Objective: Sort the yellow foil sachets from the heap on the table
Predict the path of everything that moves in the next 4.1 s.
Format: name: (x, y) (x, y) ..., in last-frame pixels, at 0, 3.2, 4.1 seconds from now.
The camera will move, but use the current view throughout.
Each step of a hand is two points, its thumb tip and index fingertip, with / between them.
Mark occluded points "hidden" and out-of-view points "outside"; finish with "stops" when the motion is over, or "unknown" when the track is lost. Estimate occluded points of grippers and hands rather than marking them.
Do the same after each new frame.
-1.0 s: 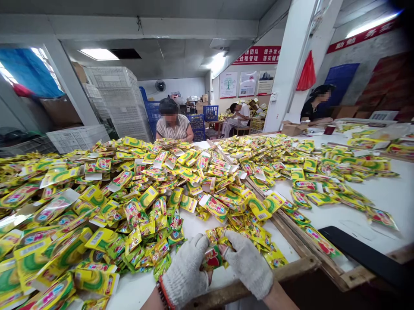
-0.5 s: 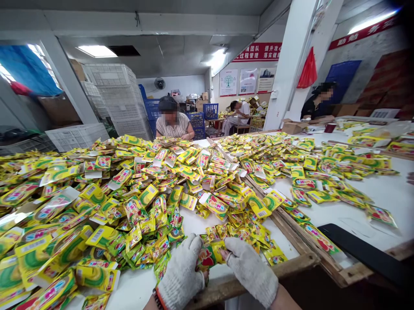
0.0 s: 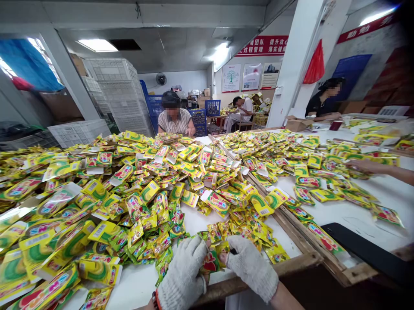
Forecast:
bunch of foil sachets: hidden (191, 247) (205, 248)

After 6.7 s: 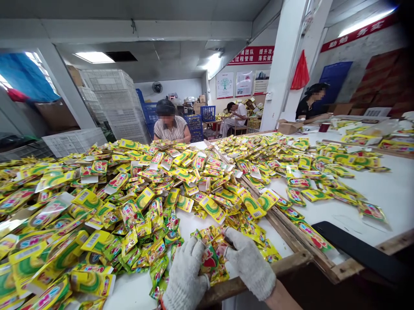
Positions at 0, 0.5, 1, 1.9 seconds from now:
left hand: (198, 275)/(204, 243) (195, 278)/(206, 247) (215, 264)/(209, 266) (204, 243)/(198, 244)
right hand: (222, 245)/(221, 245) (215, 262)/(220, 274) (219, 269)/(223, 274) (210, 251)/(212, 257)

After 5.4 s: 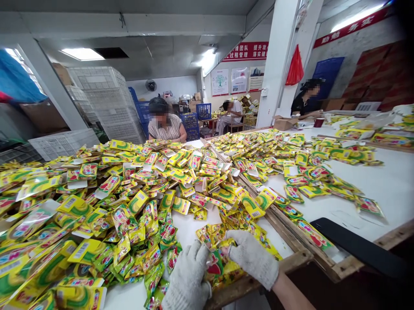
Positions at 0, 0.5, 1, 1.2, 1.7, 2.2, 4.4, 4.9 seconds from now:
yellow watermelon-print carton: (214, 265) (214, 265) (199, 241) (207, 227) hidden hidden hidden hidden
bunch of foil sachets: hidden hidden (209, 277) (209, 277) (209, 277) (207, 273) (220, 234) (252, 251)
left hand: (198, 288)/(208, 248) (198, 282)/(208, 247) (203, 242)/(202, 241) (189, 247)/(188, 251) (179, 274)/(178, 271) (202, 265)/(205, 267) (205, 245)/(206, 227) (203, 273)/(200, 243)

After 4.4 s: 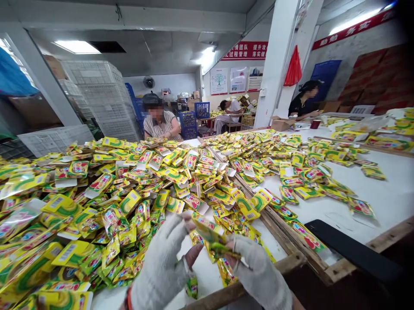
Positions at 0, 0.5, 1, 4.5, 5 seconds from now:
yellow watermelon-print carton: hidden (198, 257) (206, 273) outside outside
bunch of foil sachets: (212, 238) (245, 256) hidden hidden hidden
left hand: (197, 249)/(199, 230) (195, 277)/(193, 246) (193, 282)/(195, 255) (170, 282)/outside (184, 288)/(204, 295)
right hand: (227, 253)/(222, 248) (241, 258)/(238, 247) unknown

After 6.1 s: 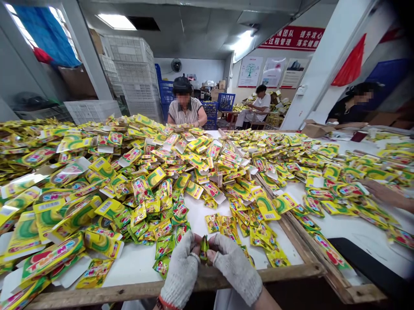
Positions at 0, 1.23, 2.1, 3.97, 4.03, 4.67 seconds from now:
yellow watermelon-print carton: hidden hidden hidden (221, 207) (220, 207) (218, 236)
bunch of foil sachets: (204, 250) (208, 257) (214, 258) hidden (267, 231) (256, 235)
left hand: (204, 244)/(202, 244) (208, 249)/(202, 254) (211, 247)/(212, 248) (222, 217)/(213, 202) (221, 218)/(213, 203) (205, 245)/(213, 229)
right hand: (209, 251)/(205, 251) (211, 254)/(210, 254) (223, 258)/(219, 257) unknown

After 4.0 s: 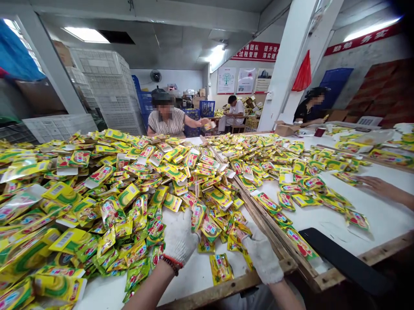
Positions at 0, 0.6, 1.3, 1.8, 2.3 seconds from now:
yellow watermelon-print carton: (197, 217) (195, 249) (196, 262) (202, 272) hidden
bunch of foil sachets: (241, 234) (231, 241) (212, 254) hidden hidden
left hand: (198, 228)/(190, 214) (181, 262)/(190, 242) (184, 281)/(193, 247) (196, 290)/(201, 251) (152, 253)/(162, 249)
right hand: (237, 230)/(232, 223) (229, 235)/(226, 231) (212, 249)/(212, 252) (201, 280)/(211, 286) (261, 205)/(257, 201)

